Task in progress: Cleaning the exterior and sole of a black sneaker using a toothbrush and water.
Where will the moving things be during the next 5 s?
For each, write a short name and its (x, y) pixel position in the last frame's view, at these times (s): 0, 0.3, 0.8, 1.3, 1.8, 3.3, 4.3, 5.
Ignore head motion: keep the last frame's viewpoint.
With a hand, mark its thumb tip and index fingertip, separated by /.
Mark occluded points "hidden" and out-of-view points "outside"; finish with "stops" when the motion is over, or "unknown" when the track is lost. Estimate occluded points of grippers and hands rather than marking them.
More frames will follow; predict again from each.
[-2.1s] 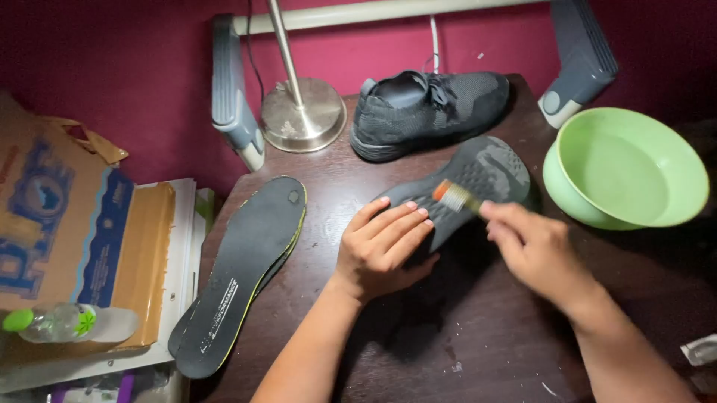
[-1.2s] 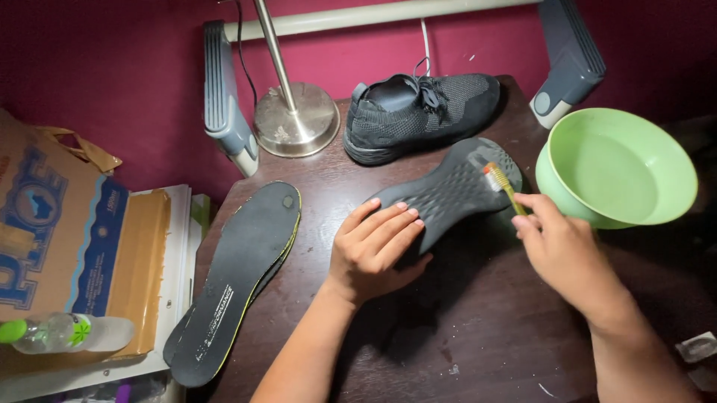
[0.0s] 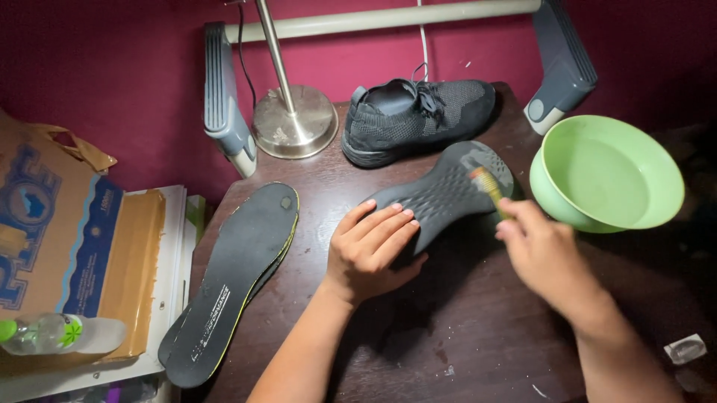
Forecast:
yellow toothbrush: (499, 204) (504, 199) (490, 203) (440, 238) (449, 224) (474, 213) (487, 203) (426, 252)
black sneaker: (427, 205) (428, 204) (429, 204) (431, 204) (430, 203) (433, 203) (389, 222) (386, 222)
left hand: (426, 248)/(416, 226) (429, 252)/(421, 230) (433, 256)/(426, 235) (431, 253)/(426, 237) (432, 255)/(422, 238) (430, 254)/(426, 239) (411, 264)/(403, 199) (407, 267)/(387, 199)
right hand: (505, 227)/(501, 205) (511, 221)/(505, 198) (496, 227)/(491, 204) (455, 268)/(445, 243) (457, 241)/(447, 230) (483, 237)/(475, 216) (496, 226)/(492, 199) (443, 278)/(430, 255)

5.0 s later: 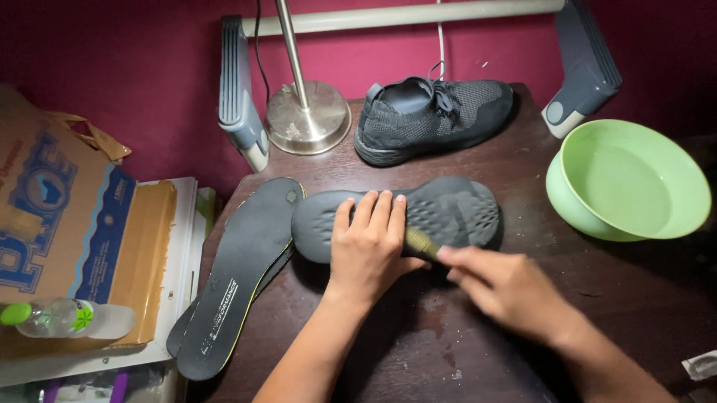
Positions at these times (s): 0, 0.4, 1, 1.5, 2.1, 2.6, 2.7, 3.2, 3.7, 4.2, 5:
yellow toothbrush: (437, 253) (449, 241) (484, 211) (456, 231) (464, 220) (499, 208) (491, 208) (454, 237) (464, 230) (499, 210) (645, 187)
left hand: (416, 268)/(400, 198) (419, 265)/(400, 197) (416, 261)/(402, 194) (418, 261)/(403, 195) (419, 257)/(400, 194) (432, 244)/(411, 199) (435, 241)/(418, 204) (437, 241)/(415, 205) (433, 242)/(417, 205) (431, 242)/(416, 205) (428, 245)/(414, 208)
right hand: (453, 280)/(440, 256) (459, 270)/(448, 245) (487, 230)/(484, 214) (459, 250)/(451, 236) (467, 234)/(464, 223) (504, 223)/(501, 209) (492, 225)/(490, 210) (461, 263)/(457, 243) (471, 251)/(467, 235) (501, 230)/(503, 213) (667, 215)/(663, 187)

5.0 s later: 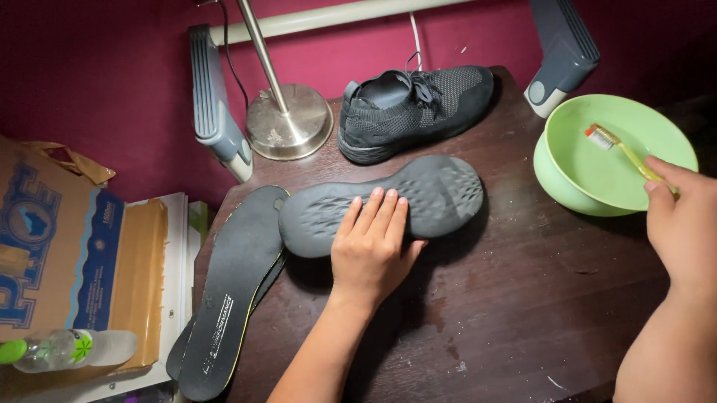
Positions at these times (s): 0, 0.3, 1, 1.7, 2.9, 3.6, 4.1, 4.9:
yellow toothbrush: (632, 157) (620, 171) (495, 193) (480, 186) (455, 224) (481, 203) (473, 185) (459, 194)
left hand: (421, 237)/(404, 201) (422, 237)/(402, 203) (425, 229)/(400, 197) (419, 226)/(396, 193) (418, 228)/(384, 198) stops
right hand: (656, 184)/(650, 156) (651, 189)/(631, 176) (511, 214)/(501, 187) (492, 198)/(482, 185) (469, 237)/(459, 228) (500, 218)/(488, 204) (483, 195)/(474, 190) (470, 208)/(463, 204)

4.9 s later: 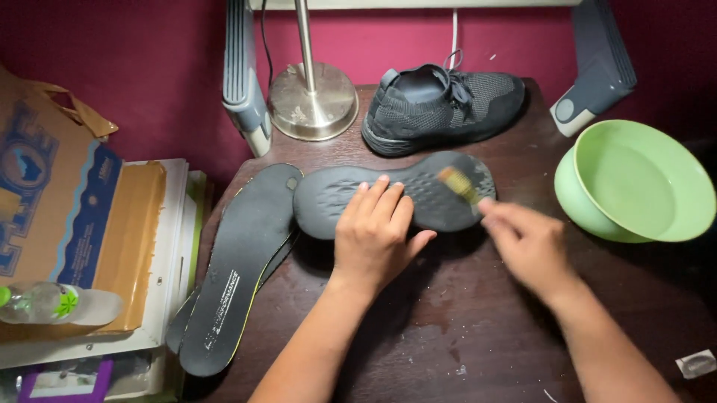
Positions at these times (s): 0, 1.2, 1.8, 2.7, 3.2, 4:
yellow toothbrush: (477, 201) (456, 199) (495, 181) (499, 191) (467, 213) (496, 191)
right hand: (486, 217)/(480, 212) (468, 217)/(456, 212) (508, 199)/(501, 183) (507, 207)/(502, 199) (474, 230)/(469, 225) (504, 206)/(498, 198)

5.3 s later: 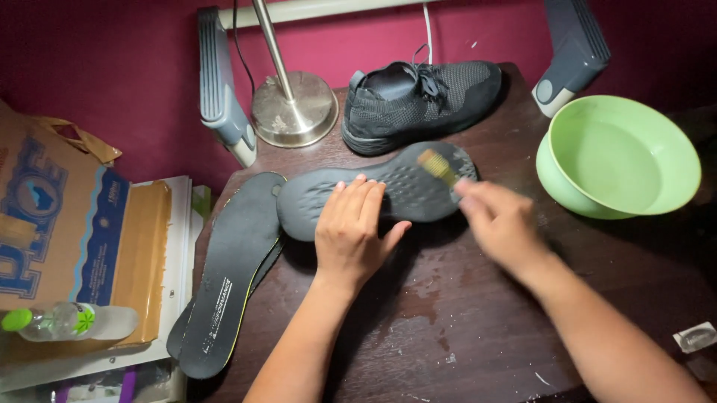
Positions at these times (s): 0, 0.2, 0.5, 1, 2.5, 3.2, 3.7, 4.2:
yellow toothbrush: (457, 184) (432, 208) (424, 218) (416, 232) (489, 172) (427, 218) stops
right hand: (463, 197)/(456, 192) (447, 220)/(434, 212) (444, 236)/(426, 225) (440, 250)/(420, 240) (497, 186)/(491, 178) (440, 235)/(426, 224) stops

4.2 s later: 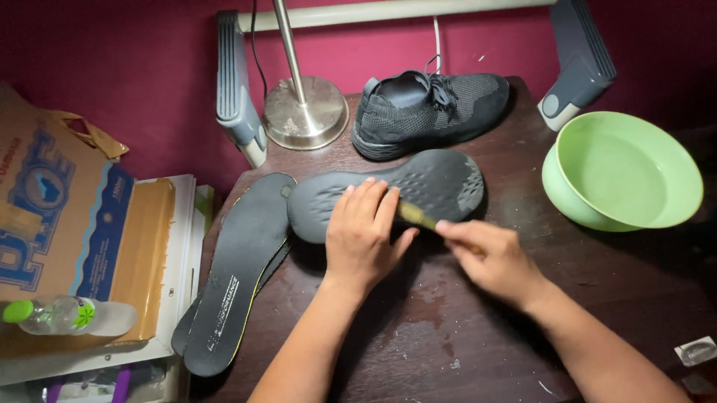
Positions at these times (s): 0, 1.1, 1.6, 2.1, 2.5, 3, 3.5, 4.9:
yellow toothbrush: (435, 226) (466, 206) (447, 219) (445, 228) (447, 229) (445, 226) (433, 244) (434, 242)
black sneaker: (387, 198) (351, 259) (340, 257) (340, 258) (340, 257) (336, 258) (334, 258) (341, 259)
left hand: (413, 232)/(397, 190) (424, 273)/(409, 222) (413, 263)/(392, 230) (413, 261)/(384, 226) (416, 261)/(386, 225) (416, 259)/(399, 222) (416, 258)/(397, 222) (418, 261)/(392, 226)
right hand: (450, 244)/(438, 231) (478, 217)/(470, 210) (457, 230)/(450, 224) (458, 241)/(444, 221) (460, 245)/(442, 217) (459, 246)/(441, 215) (449, 264)/(428, 237) (436, 257)/(427, 236)

